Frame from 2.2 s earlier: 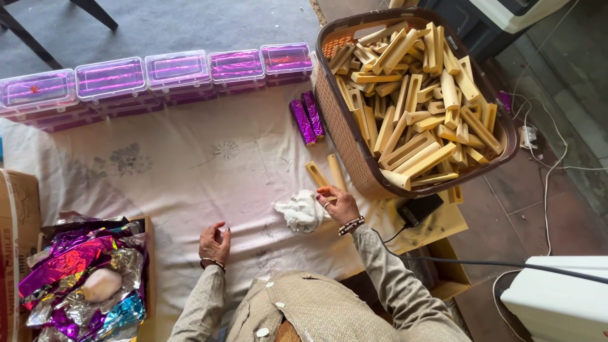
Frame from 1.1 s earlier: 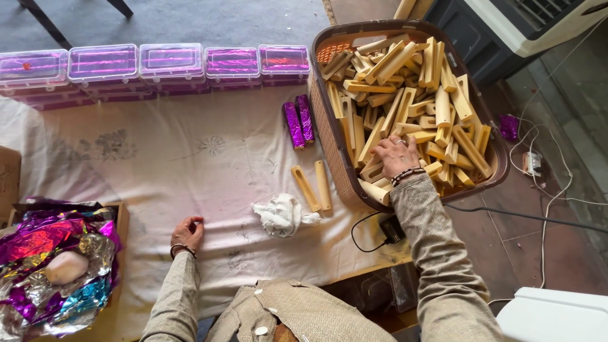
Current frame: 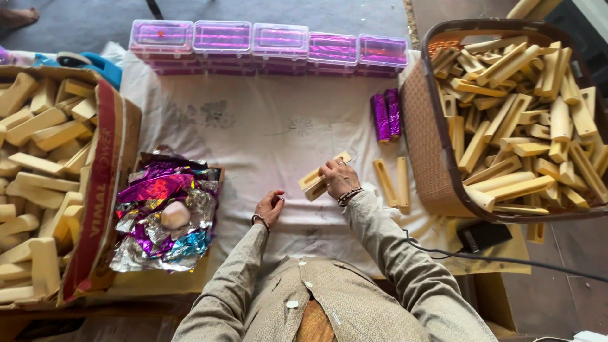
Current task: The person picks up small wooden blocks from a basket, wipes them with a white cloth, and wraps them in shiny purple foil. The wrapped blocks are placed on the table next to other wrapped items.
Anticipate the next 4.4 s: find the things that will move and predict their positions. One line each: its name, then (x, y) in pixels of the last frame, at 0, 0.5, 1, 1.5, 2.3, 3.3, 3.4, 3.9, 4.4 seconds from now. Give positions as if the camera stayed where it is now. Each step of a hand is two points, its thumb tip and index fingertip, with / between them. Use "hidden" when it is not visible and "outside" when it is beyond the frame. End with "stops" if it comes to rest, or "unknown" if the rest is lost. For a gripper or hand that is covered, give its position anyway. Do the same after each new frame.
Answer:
slotted wooden block: (324, 170) (303, 151) (303, 151) (303, 151) (303, 151) (312, 158) (313, 164) (333, 184) (325, 179)
slotted wooden block: (321, 186) (312, 187) (319, 187) (313, 195) (325, 192) (308, 182) stops
white wiping cloth: (374, 199) (374, 199) (364, 215) (336, 192) (305, 196) (351, 201) (350, 201) (312, 184) (330, 185)
left hand: (283, 200)/(283, 193) (296, 196)/(291, 187) (312, 208)/(312, 192) (314, 200)/(320, 203) (313, 197)/(323, 208) (300, 174)/(292, 161) (297, 176)/(292, 168) (321, 200)/(326, 201) (318, 200)/(319, 189)
right hand: (327, 177)/(322, 174) (334, 188)/(328, 181) (348, 221)/(358, 203) (338, 195)/(340, 190) (307, 203)/(313, 191) (357, 217)/(352, 197) (360, 216)/(354, 196) (314, 187)/(319, 184) (320, 187)/(321, 183)

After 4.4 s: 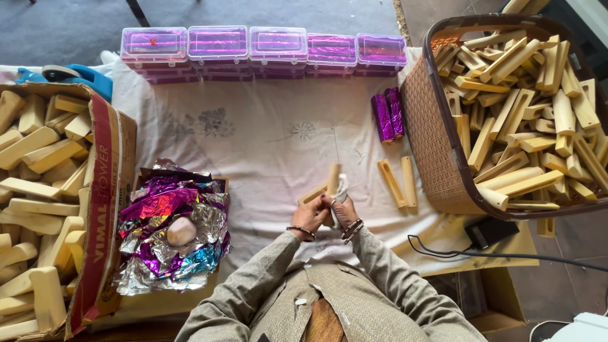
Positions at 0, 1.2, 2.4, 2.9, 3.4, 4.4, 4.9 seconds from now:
slotted wooden block: (333, 184) (290, 175) (299, 178) (344, 195) (329, 187) (298, 171) (285, 171)
slotted wooden block: (315, 193) (326, 189) (319, 179) stops
white wiping cloth: (340, 191) (357, 197) (359, 195) (319, 199) (345, 196) (362, 192) (352, 210)
left hand: (326, 205)/(327, 194) (319, 201)/(315, 187) (290, 195)/(280, 183) (326, 203)/(327, 204) (320, 196)/(323, 194) (299, 189)/(288, 172) (316, 192)/(311, 179)
right hand: (329, 192)/(328, 188) (361, 211)/(362, 195) (370, 210)/(361, 191) (319, 202)/(325, 195) (354, 177)/(342, 188) (351, 200)/(369, 193) (343, 222)/(352, 201)

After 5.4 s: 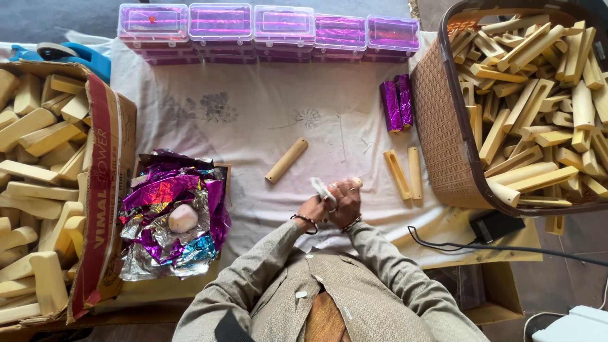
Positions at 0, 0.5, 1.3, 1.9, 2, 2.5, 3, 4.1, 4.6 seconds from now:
slotted wooden block: (286, 161) (286, 161) (286, 161) (290, 158) (302, 162) (327, 204) (331, 179) (315, 181) (309, 192)
slotted wooden block: (342, 192) (338, 177) (307, 176) (301, 174) (301, 174) (301, 174) (301, 174) (316, 189) (309, 198)
white wiping cloth: (323, 191) (335, 192) (367, 179) (358, 187) (360, 182) (343, 178) (341, 186) (389, 197) (389, 197)
left hand: (328, 196)/(330, 201) (327, 195)/(329, 192) (304, 190)/(295, 175) (287, 168)/(278, 159) (294, 170)/(291, 167) (320, 196)/(323, 206) (324, 192)/(315, 180) (299, 197)/(297, 179) (300, 205)/(294, 189)
right hand: (325, 195)/(328, 188) (332, 184)/(326, 187) (355, 188)/(371, 179) (357, 199)/(364, 184) (359, 190)/(366, 183) (337, 185)/(346, 182) (329, 186)/(328, 188) (339, 190)/(346, 172) (333, 200)/(325, 189)

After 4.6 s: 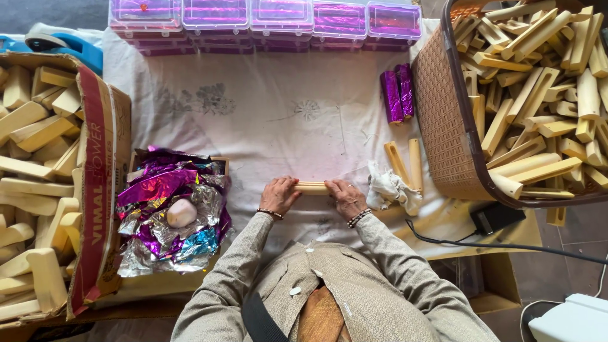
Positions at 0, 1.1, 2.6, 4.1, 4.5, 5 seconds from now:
pale pink stone: (181, 213) (181, 213) (181, 213) (157, 210) (151, 211) (159, 208)
purple and silver foil sheet: hidden hidden hidden (194, 201) (188, 201) (208, 200)
left hand: (302, 197)/(296, 181) (303, 194)/(296, 184) (299, 198)/(292, 177) (151, 209)/(150, 202) (139, 211)/(145, 205) (153, 203)/(150, 199)
right hand: (336, 192)/(327, 181) (334, 199)/(336, 192) (337, 197)/(330, 180) (226, 198)/(225, 197) (219, 208)/(215, 206) (238, 201)/(237, 201)

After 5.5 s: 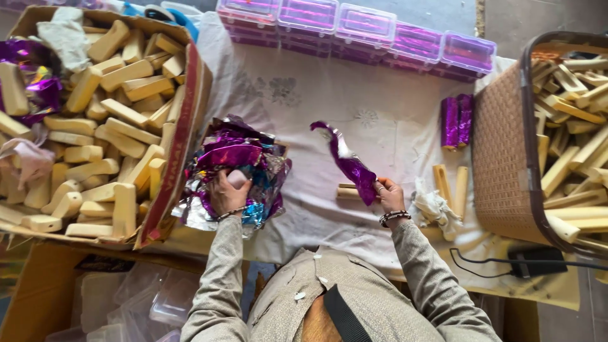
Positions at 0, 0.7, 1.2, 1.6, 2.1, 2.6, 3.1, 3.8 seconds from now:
slotted wooden block: (350, 186) (350, 186) (354, 187) (358, 187) (367, 192) (366, 179) (374, 145) (388, 161)
slotted wooden block: (350, 194) (350, 194) (354, 195) (357, 195) (365, 197) (363, 183) (372, 150) (385, 167)
purple and silver foil sheet: (349, 163) (361, 181) (370, 180) (310, 165) (319, 158) (353, 179) (356, 181) (368, 161)
left hand: (249, 181)/(229, 169) (346, 173)/(332, 159) (356, 189)/(354, 182) (316, 163)/(306, 150) (343, 183)/(346, 178) (365, 218)/(367, 203) (371, 229)/(373, 209) (382, 180)/(380, 160)
right hand: (376, 180)/(373, 178) (377, 197)/(371, 195) (386, 198)/(380, 195) (381, 194)/(382, 187) (375, 206)/(377, 187) (382, 187)/(381, 175) (386, 157)/(384, 143) (391, 180)/(398, 163)

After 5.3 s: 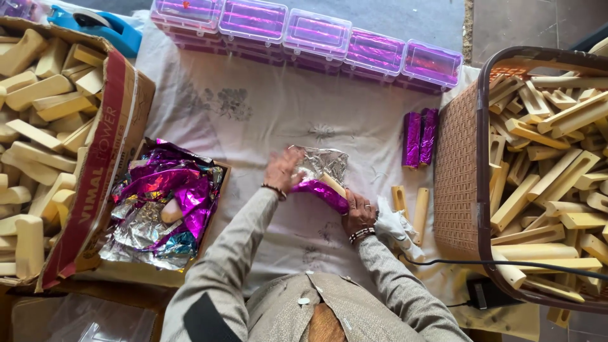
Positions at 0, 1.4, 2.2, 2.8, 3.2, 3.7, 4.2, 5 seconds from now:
slotted wooden block: (335, 183) (302, 211) (302, 212) (303, 211) hidden hidden hidden hidden
slotted wooden block: (333, 187) (301, 216) (303, 217) (304, 215) hidden hidden hidden hidden
purple and silver foil sheet: (320, 178) (310, 185) (311, 186) (312, 184) (309, 181) stops
left hand: (304, 174)/(303, 151) (293, 229)/(285, 203) (294, 228)/(294, 210) (291, 217)/(290, 213) (291, 201)/(292, 198) (305, 220)/(305, 202) (299, 210)/(303, 199) (298, 209)/(300, 190)
right hand: (348, 203)/(348, 187) (314, 225)/(313, 206) (311, 222)/(312, 204) (312, 221)/(313, 203) (321, 209)/(317, 200) (322, 205)/(321, 200) (350, 197)/(364, 180) (332, 205)/(320, 194)

